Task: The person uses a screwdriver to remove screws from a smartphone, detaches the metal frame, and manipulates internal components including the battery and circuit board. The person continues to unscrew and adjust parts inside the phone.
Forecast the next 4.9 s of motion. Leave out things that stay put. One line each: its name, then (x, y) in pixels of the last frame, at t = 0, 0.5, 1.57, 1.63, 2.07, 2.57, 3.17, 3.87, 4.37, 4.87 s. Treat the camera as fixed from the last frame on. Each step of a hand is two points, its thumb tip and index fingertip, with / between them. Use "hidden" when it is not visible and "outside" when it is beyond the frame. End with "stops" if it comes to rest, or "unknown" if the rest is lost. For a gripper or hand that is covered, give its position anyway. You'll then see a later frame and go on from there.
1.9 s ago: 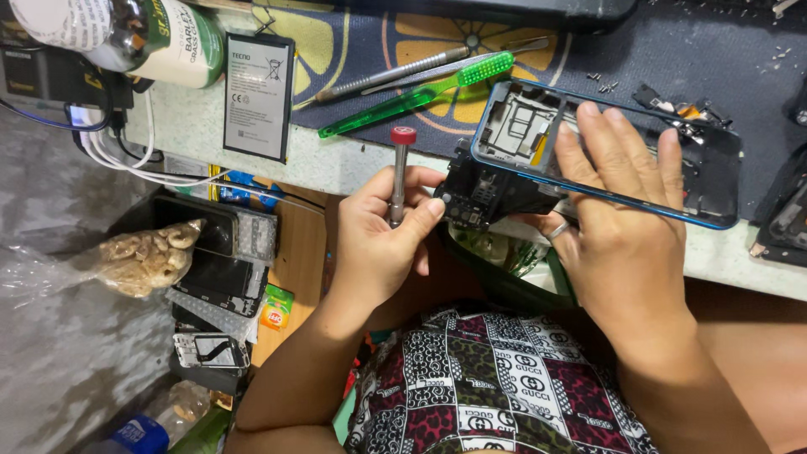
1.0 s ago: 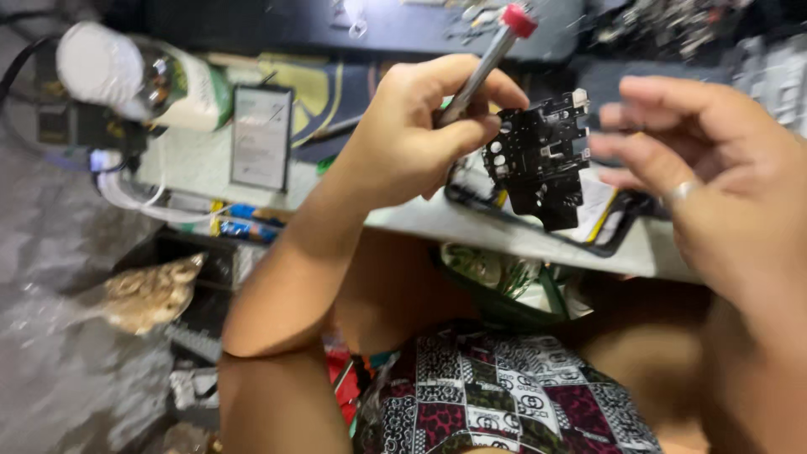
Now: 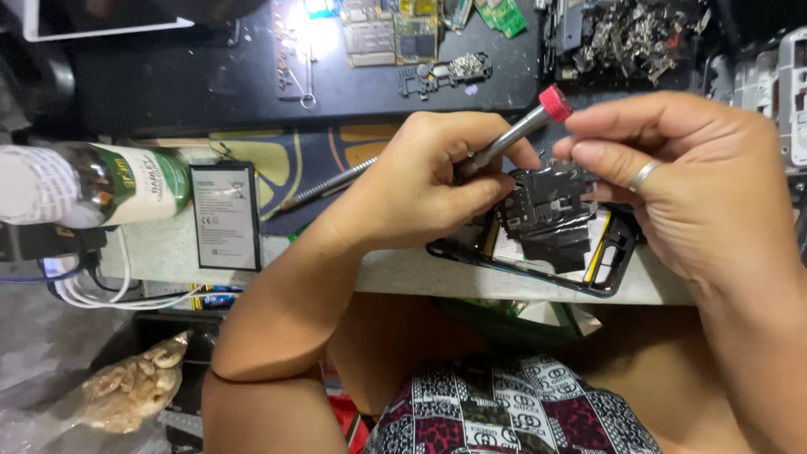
red-capped screwdriver: (514, 134) (475, 112) hidden hidden hidden hidden hidden (311, 241) (350, 321) (428, 302)
blue phone frame: (536, 242) (536, 242) (536, 242) (536, 242) (536, 242) (498, 238) (505, 240) (482, 266) (472, 285) (466, 289)
black circuit board cover: (551, 214) (519, 188) (519, 141) (521, 123) (499, 96) (443, 77) (483, 68) (435, 265) (431, 354) (478, 389)
opened phone body with battery: (536, 242) (536, 242) (536, 242) (536, 242) (536, 242) (491, 241) (501, 243) (479, 266) (467, 290) (462, 298)
left hand: (510, 186)/(526, 169) (483, 158)/(497, 142) (448, 92)/(440, 129) (434, 84)/(426, 124) (384, 80)/(389, 105) (363, 64)/(364, 93) (386, 38)/(374, 102) (360, 254)/(356, 239) (393, 341)/(394, 325) (460, 320)/(469, 305)
right hand: (590, 148)/(586, 123) (619, 149)/(621, 123) (572, 316)/(551, 299) (580, 301)/(557, 284) (539, 176)/(549, 159) (509, 285)/(509, 206) (503, 283)/(500, 203) (491, 284)/(494, 214) (477, 252)/(474, 186) (475, 243)/(474, 191)

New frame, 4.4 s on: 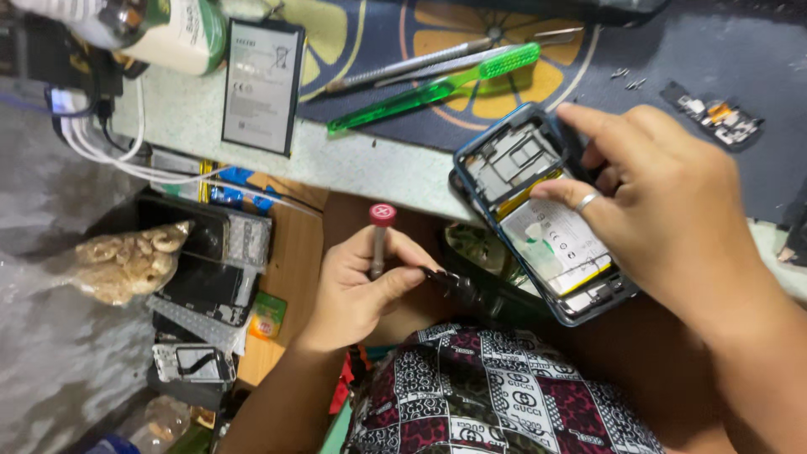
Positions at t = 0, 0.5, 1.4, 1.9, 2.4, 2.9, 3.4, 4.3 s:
red-capped screwdriver: (378, 242) (458, 243) (454, 244) (456, 245) (465, 223) (462, 223) (457, 218) (343, 141)
blue phone frame: (549, 214) (537, 214) (535, 219) (535, 218) (548, 200) (561, 205) (562, 206) (561, 149)
black circuit board cover: (456, 293) (491, 339) (494, 353) (484, 352) (501, 332) (502, 335) (501, 330) (414, 221)
opened phone body with battery: (545, 217) (532, 220) (528, 227) (528, 231) (541, 212) (551, 217) (540, 212) (541, 148)
left hand: (419, 272)/(423, 256) (489, 268)/(499, 256) (495, 265)/(508, 254) (496, 272)/(499, 270) (504, 258)/(523, 250) (514, 256)/(524, 257) (503, 247)/(507, 252) (395, 154)/(397, 145)
right hand: (541, 192)/(562, 115) (540, 183)/(557, 123) (588, 147)/(580, 133) (596, 134)/(582, 137) (578, 128)/(574, 116) (564, 149)/(587, 110) (602, 139)/(604, 115) (638, 73)/(640, 70)

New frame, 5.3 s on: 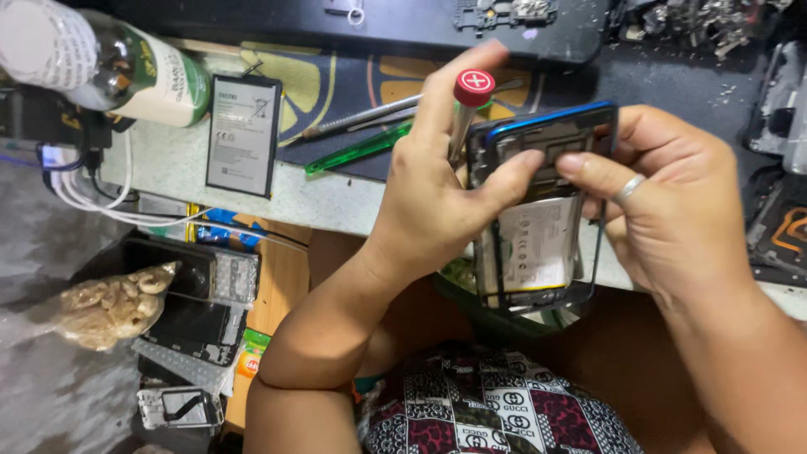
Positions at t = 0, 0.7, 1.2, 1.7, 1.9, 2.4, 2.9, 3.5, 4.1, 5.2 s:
red-capped screwdriver: (463, 122) (461, 136) (464, 128) (482, 127) (478, 127) (485, 124) (428, 185) (478, 165) (454, 143) (473, 155)
blue phone frame: (550, 206) (535, 208) (530, 207) (524, 213) (520, 215) (527, 209) (565, 219) (570, 217) (563, 216) (577, 221)
opened phone body with battery: (532, 212) (525, 218) (522, 216) (520, 218) (518, 219) (525, 213) (564, 221) (567, 219) (561, 218) (573, 223)
left hand: (529, 160)/(497, 68) (533, 158)/(515, 138) (531, 152)/(519, 118) (523, 152)/(521, 111) (517, 149)/(517, 101) (531, 145)/(521, 112) (481, 164)/(499, 142) (544, 144)/(524, 137) (519, 124)/(513, 130) (541, 138)/(524, 135)
right hand: (568, 163)/(576, 138) (588, 144)/(591, 136) (592, 142)/(585, 132) (584, 154)/(574, 127) (566, 160)/(573, 135) (563, 174)/(575, 142) (566, 178)/(585, 123) (559, 176)/(578, 128) (561, 178)/(571, 133) (566, 153)/(555, 135)

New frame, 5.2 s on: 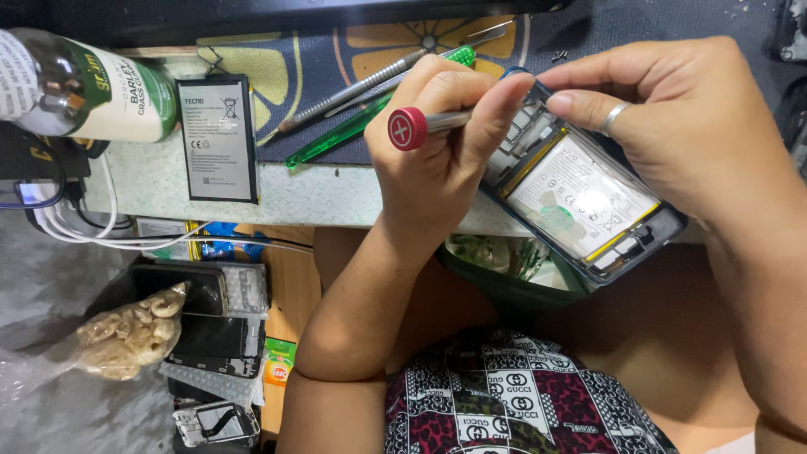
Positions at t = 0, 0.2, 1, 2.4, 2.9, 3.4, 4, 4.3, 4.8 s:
red-capped screwdriver: (448, 121) (453, 126) (437, 122) (390, 125) (387, 94) (388, 92) (378, 91) (390, 94) (401, 94)
blue phone frame: (581, 178) (578, 175) (579, 168) (572, 150) (584, 97) (590, 97) (577, 105) (562, 113) (566, 105)
opened phone body with battery: (576, 180) (574, 178) (574, 173) (560, 171) (563, 132) (517, 130) (505, 134) (508, 131) (518, 126)
left hand: (521, 89)/(501, 88) (525, 92)/(504, 91) (510, 84)/(493, 85) (443, 87)/(452, 110) (457, 74)/(442, 45) (465, 80)/(469, 109) (458, 82)/(462, 99) (470, 85)/(474, 104) (481, 84)/(486, 101)
right hand: (559, 102)/(544, 85) (555, 100)/(545, 88) (554, 93)/(546, 85) (574, 72)/(566, 35) (643, 20)/outside (666, 17)/outside (659, 21)/outside (631, 35)/(641, 3) (616, 30)/outside

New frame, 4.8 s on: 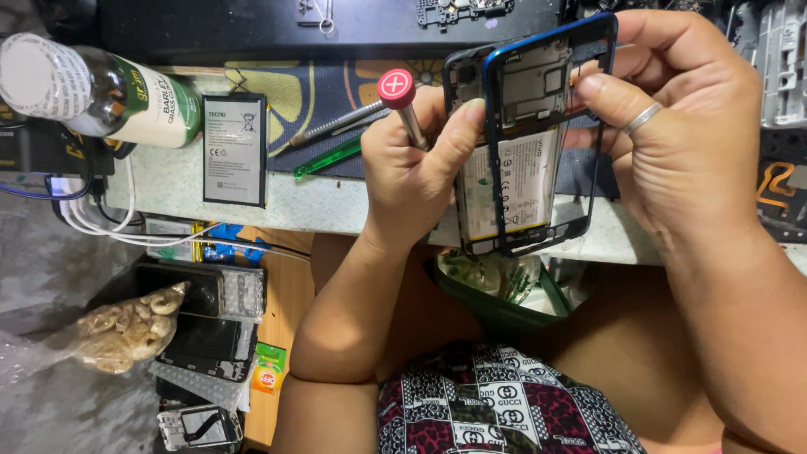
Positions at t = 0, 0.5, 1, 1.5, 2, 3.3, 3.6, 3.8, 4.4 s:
red-capped screwdriver: (407, 116) (405, 110) (406, 103) (407, 106) (412, 107) (378, 102) (323, 99) (351, 148) (468, 192)
blue phone frame: (549, 134) (545, 137) (545, 125) (543, 121) (539, 127) (684, 129) (708, 171) (694, 242) (608, 303)
opened phone body with battery: (507, 149) (506, 150) (509, 144) (508, 141) (510, 140) (490, 122) (463, 99) (472, 147) (513, 155)
left hand: (476, 112)/(480, 126) (471, 111)/(475, 120) (467, 105)/(468, 125) (467, 104)/(471, 120) (469, 104)/(474, 118) (438, 91)/(435, 134) (395, 96)/(348, 45) (420, 155)/(379, 93) (503, 221)/(470, 148)
right hand: (589, 74)/(610, 25) (575, 89)/(590, 50) (580, 75)/(591, 33) (584, 119)/(595, 101) (593, 102)/(601, 93) outside/(765, 53) outside/(789, 97) (750, 134)/(701, 156) (585, 228)/(555, 169)

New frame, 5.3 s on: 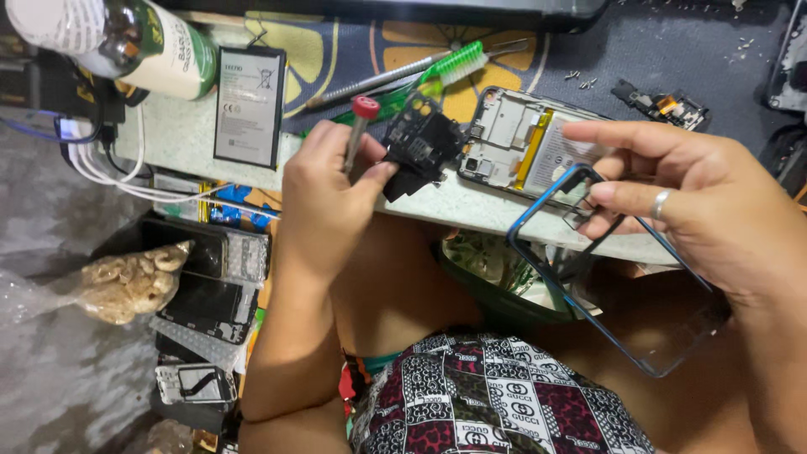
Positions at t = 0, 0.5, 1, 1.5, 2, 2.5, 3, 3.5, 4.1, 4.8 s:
red-capped screwdriver: (356, 136) (304, 144) (355, 140) (366, 178) (392, 162) (365, 118) (364, 132) (425, 241) (522, 132) (503, 104)
blue phone frame: (618, 270) (556, 237) (544, 210) (543, 202) (549, 208) (728, 215) outside outside stops
black circuit board cover: (420, 143) (409, 141) (485, 176) (433, 194) (457, 192) (461, 164) (464, 171) (562, 230) outside outside
green toothbrush: (401, 97) (415, 88) (401, 95) stops
left hand: (391, 167)/(371, 155) (386, 190)/(351, 176) (420, 185)/(402, 151) (437, 195)/(425, 191) (456, 169)/(451, 144) (428, 148)/(421, 127) (428, 161)/(419, 143) (515, 243)/(519, 238) (606, 117)/(633, 87) (568, 88)/(579, 63)
right hand: (600, 197)/(575, 136) (575, 176)/(562, 131) (603, 151)/(598, 109) (626, 133)/(620, 96) (621, 134)/(600, 91) outside outside/(793, 251) (743, 280)/(789, 241) (776, 295)/outside outside

